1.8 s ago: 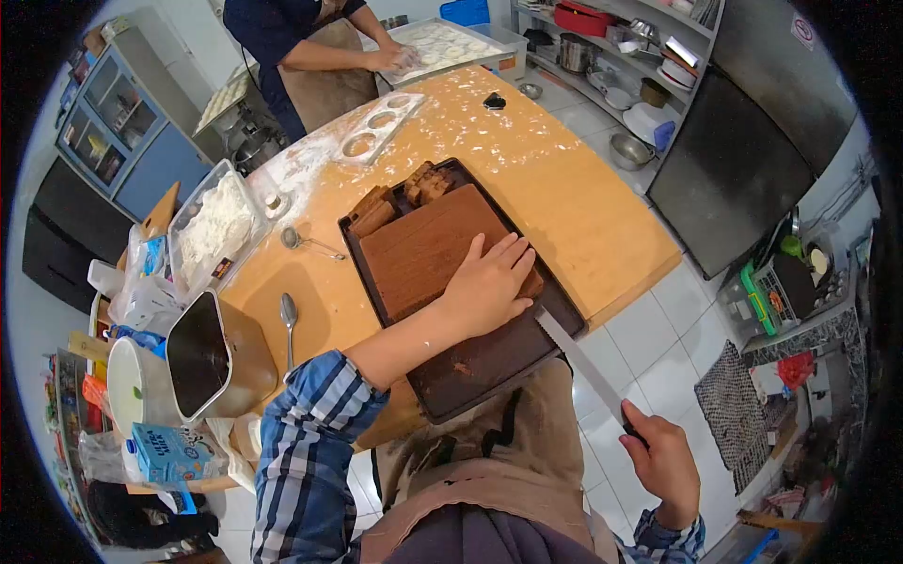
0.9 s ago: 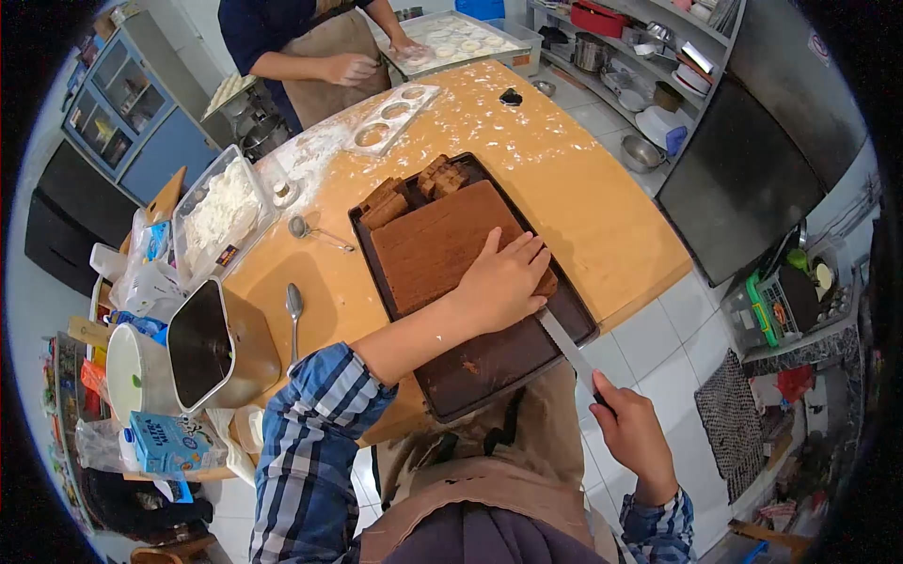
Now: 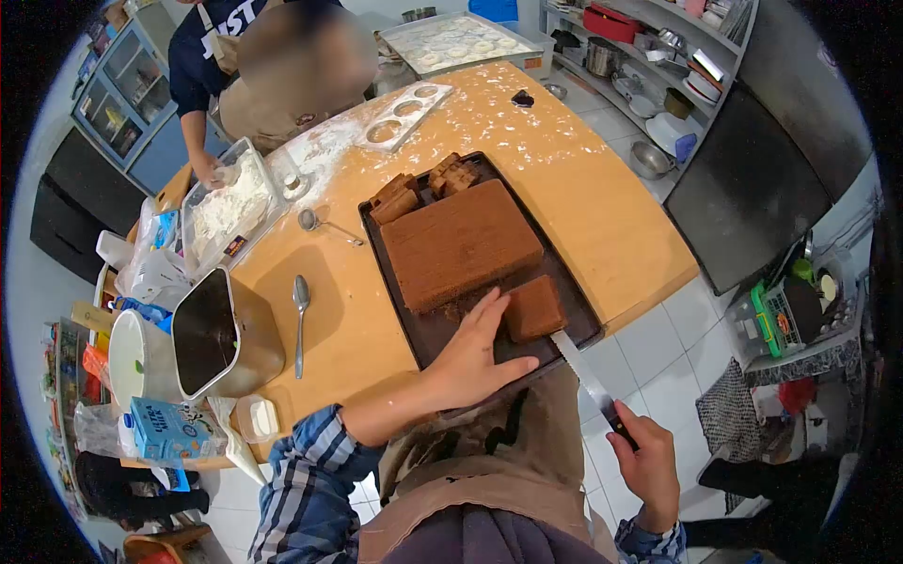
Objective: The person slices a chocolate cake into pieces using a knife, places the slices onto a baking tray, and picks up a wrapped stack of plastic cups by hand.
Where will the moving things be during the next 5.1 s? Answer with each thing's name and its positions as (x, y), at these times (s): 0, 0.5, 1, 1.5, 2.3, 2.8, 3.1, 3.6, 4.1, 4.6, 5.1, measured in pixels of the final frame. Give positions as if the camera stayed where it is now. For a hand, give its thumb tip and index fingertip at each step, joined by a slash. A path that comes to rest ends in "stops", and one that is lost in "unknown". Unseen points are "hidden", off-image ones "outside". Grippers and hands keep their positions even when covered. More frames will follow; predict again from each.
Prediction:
long serrated knife with black handle: (586, 375) (574, 364) (613, 340) (600, 339) (568, 327) (586, 299) (594, 302) (500, 338) (494, 335) (514, 319) (519, 311)
small block of chocolate cake: (532, 309) (495, 319) (498, 315) (481, 334) (441, 350) (437, 347) (434, 343) (385, 355) (385, 352) (403, 346) (413, 334)
left hand: (529, 364)/(504, 296) (501, 368)/(470, 316) (528, 328)/(458, 274) (484, 344)/(452, 309) (438, 365)/(433, 327) (427, 349)/(433, 325) (423, 350)/(432, 321) (357, 375)/(397, 319) (415, 375)/(373, 324) (390, 345)/(400, 317) (392, 342)/(403, 312)
right hand: (612, 438)/(619, 404) (618, 441)/(623, 407) (625, 420)/(641, 390) (616, 417)/(630, 387) (570, 411)/(583, 395) (562, 404)/(575, 377) (566, 406)/(585, 365) (517, 439)/(512, 433) (520, 429)/(515, 419) (525, 423)/(524, 390) (530, 414)/(521, 404)

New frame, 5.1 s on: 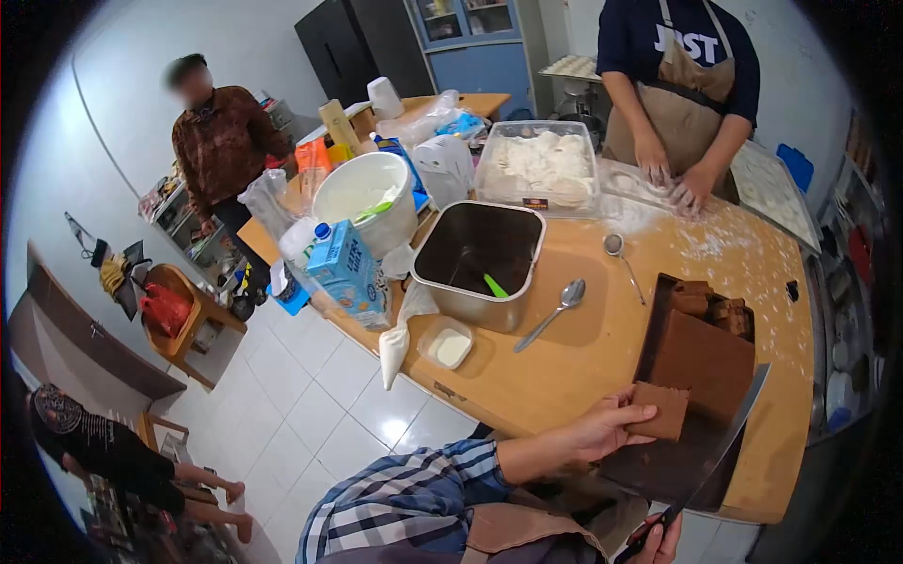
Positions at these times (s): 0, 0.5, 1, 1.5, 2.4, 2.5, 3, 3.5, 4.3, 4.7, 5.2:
long serrated knife with black handle: (718, 453) (742, 454) (753, 454) (744, 456) (731, 459) (732, 458) (726, 462) (719, 461) (655, 463) (635, 447) (624, 450)
small block of chocolate cake: (659, 412) (672, 423) (671, 429) (669, 432) (666, 424) (666, 424) (665, 426) (668, 428) (663, 415) stops
left hand: (650, 406)/(659, 389) (658, 423)/(673, 406) (660, 426)/(681, 407) (659, 428)/(680, 409) (658, 420)/(677, 406) (658, 421)/(675, 405) (660, 420)/(680, 409) (663, 422)/(683, 411) (654, 419)/(678, 391) (648, 431)/(674, 386) (638, 432)/(669, 384)
right hand: (661, 523)/(656, 512) (660, 526)/(676, 507) (663, 522)/(665, 522) (655, 519)/(662, 518) (665, 520)/(652, 523) (663, 518)/(651, 524) (655, 520)/(650, 517) (657, 520)/(656, 510) (636, 528)/(646, 509) (620, 529)/(644, 506) (615, 529)/(641, 504)

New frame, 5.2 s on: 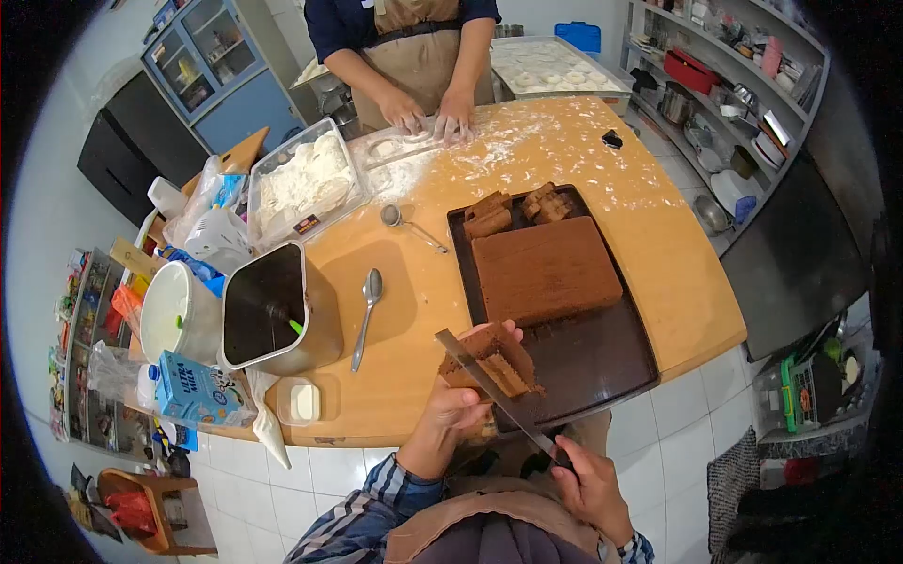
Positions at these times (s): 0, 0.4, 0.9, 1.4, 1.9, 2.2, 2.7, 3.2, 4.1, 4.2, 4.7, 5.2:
long serrated knife with black handle: (501, 402) (510, 392) (543, 376) (535, 377) (617, 361) (607, 363) (589, 363) (591, 364) (589, 367) (591, 363) (602, 355) (586, 365)
small block of chocolate cake: (490, 362) (492, 365) (513, 356) (506, 354) (480, 362) (486, 370) (503, 374) (509, 375) (504, 359) (499, 359) (501, 343) (497, 345)
left hand: (474, 397)/(492, 322) (477, 395)/(495, 323) (509, 369)/(501, 323) (509, 365)/(497, 325) (431, 369)/(505, 328) (439, 368)/(514, 330) (479, 394)/(507, 338) (527, 411)/(503, 347) (476, 363)/(497, 331) (448, 358)/(501, 329) (457, 329)/(506, 326) (459, 331)/(501, 327)
right hand: (552, 473)/(559, 438) (554, 469)/(562, 436) (566, 460)/(567, 438) (562, 461)/(564, 439) (600, 461)/(594, 438) (599, 462)/(595, 437) (593, 454)/(588, 433) (590, 455)/(587, 434) (576, 453)/(578, 433) (580, 454)/(581, 432) (587, 449)/(585, 426) (577, 454)/(577, 432)

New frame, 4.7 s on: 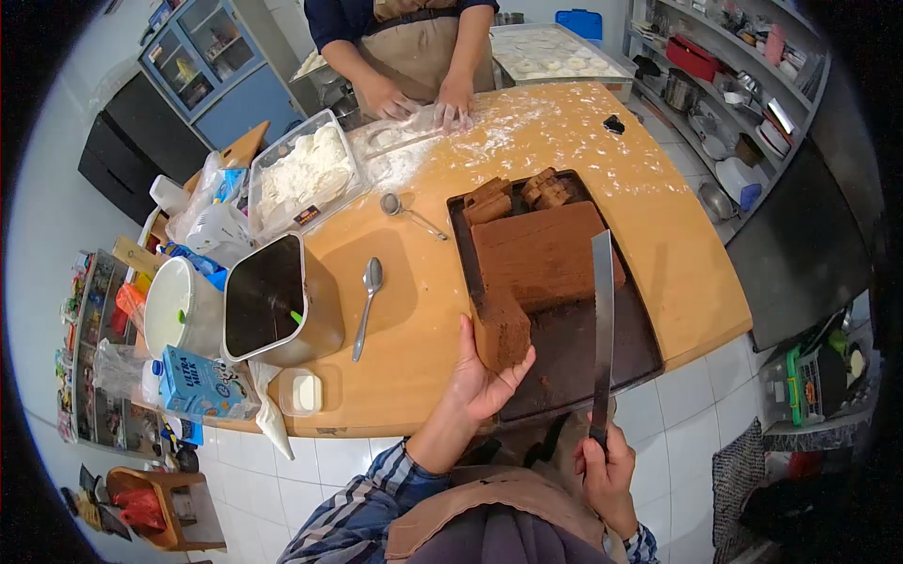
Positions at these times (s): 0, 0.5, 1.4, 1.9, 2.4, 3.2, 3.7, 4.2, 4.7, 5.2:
long serrated knife with black handle: (604, 343) (588, 353) (528, 369) (525, 373) (522, 370) (517, 371) (518, 371) (519, 368) (525, 365) (536, 371)
left hand: (456, 316)/(506, 312) (458, 318)/(501, 314) (500, 339)/(478, 317) (496, 340)/(474, 315) (493, 341)/(475, 310) (494, 344)/(480, 305) (493, 343)/(480, 306) (493, 343)/(481, 306) (495, 340)/(489, 307) (497, 340)/(498, 312)
right hand: (589, 439)/(587, 416) (579, 445)/(579, 422) (571, 448)/(582, 420) (571, 447)/(579, 420) (570, 444)/(580, 419) (569, 447)/(581, 421) (572, 446)/(583, 420) (575, 444)/(586, 418) (579, 439)/(591, 413) (584, 441)/(594, 422)

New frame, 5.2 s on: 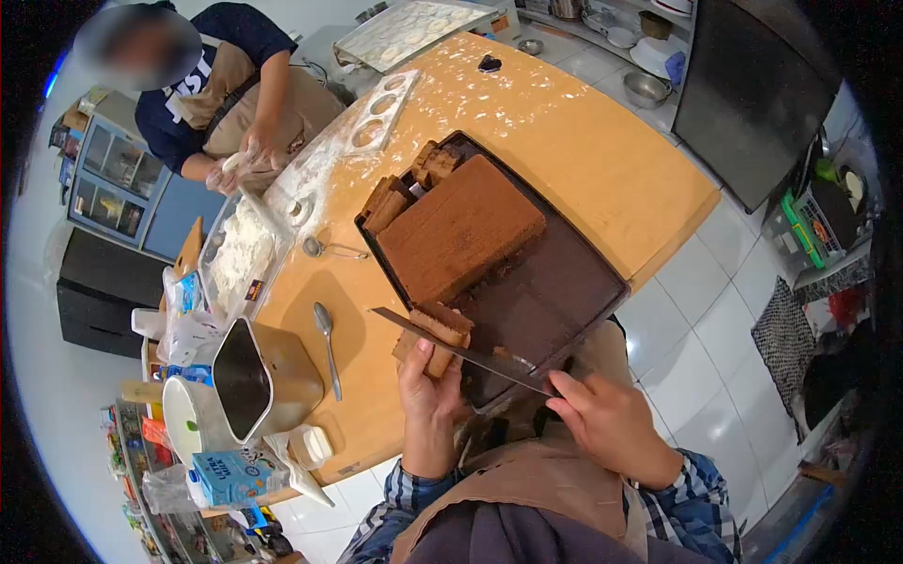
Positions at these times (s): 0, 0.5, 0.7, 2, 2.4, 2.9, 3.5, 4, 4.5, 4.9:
long serrated knife with black handle: (468, 355) (486, 359) (483, 352) (535, 334) (531, 317) (498, 346) (504, 360) (489, 355) stops
small block of chocolate cake: (433, 338) (451, 343) (465, 346) (506, 335) (487, 335) (453, 334) (449, 336) (439, 335) (441, 338) (449, 338)
thin chocolate cake slice: hidden hidden hidden (529, 313) (544, 289) stops
left hand: (422, 339)/(421, 308) (441, 342)/(441, 313) (458, 347)/(455, 315) (512, 324)/(503, 305) (486, 324)/(484, 304) (455, 335)/(437, 303) (454, 340)/(430, 303) (443, 340)/(422, 300) (444, 344)/(427, 303) (450, 342)/(435, 304)
right hand: (551, 407)/(556, 383) (564, 410)/(571, 388) (562, 402)/(567, 380) (593, 382)/(596, 367) (594, 395)/(593, 375) (580, 414)/(575, 391) (580, 416)/(575, 391) (570, 419)/(571, 387) stops

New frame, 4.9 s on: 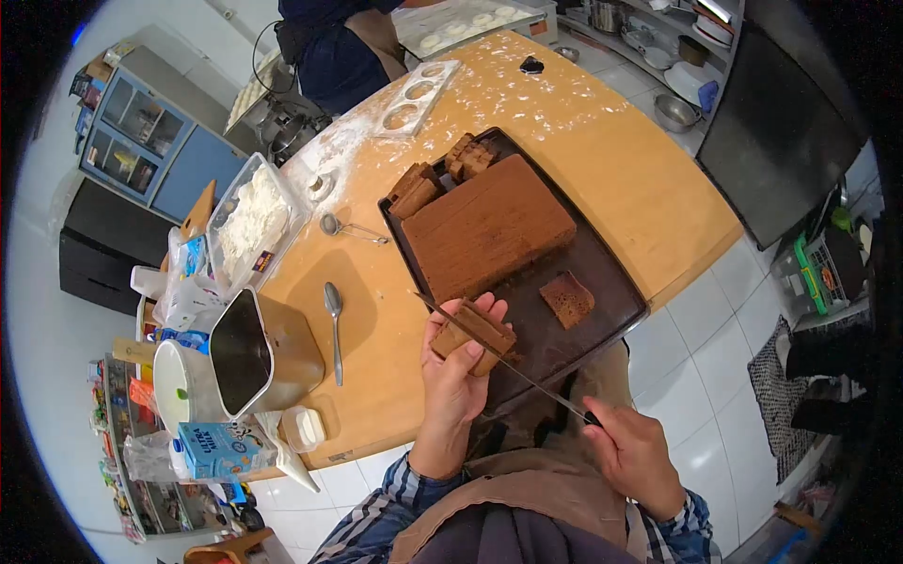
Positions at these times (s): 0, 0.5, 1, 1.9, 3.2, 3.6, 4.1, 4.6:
long serrated knife with black handle: (505, 362) (510, 367) (511, 363) (526, 352) (521, 345) (513, 371) (499, 362) (492, 363)
small block of chocolate cake: (473, 337) (478, 338) (489, 342) (508, 346) (489, 336) (475, 334) (470, 336) (466, 335)
thin chocolate cake slice: hidden hidden hidden (522, 331) (563, 300) stops
left hand: (475, 342)/(460, 300) (476, 343)/(468, 298) (488, 348)/(480, 307) (510, 343)/(513, 309) (447, 320)/(488, 304) (404, 319)/(469, 303) (410, 322)/(463, 300) (457, 342)/(459, 291)
right hand: (582, 434)/(589, 402) (592, 437)/(596, 408) (589, 431)/(597, 401) (588, 416)/(595, 390) (587, 423)/(589, 399) (568, 435)/(574, 407) (565, 436)/(571, 407) (572, 436)/(579, 408)

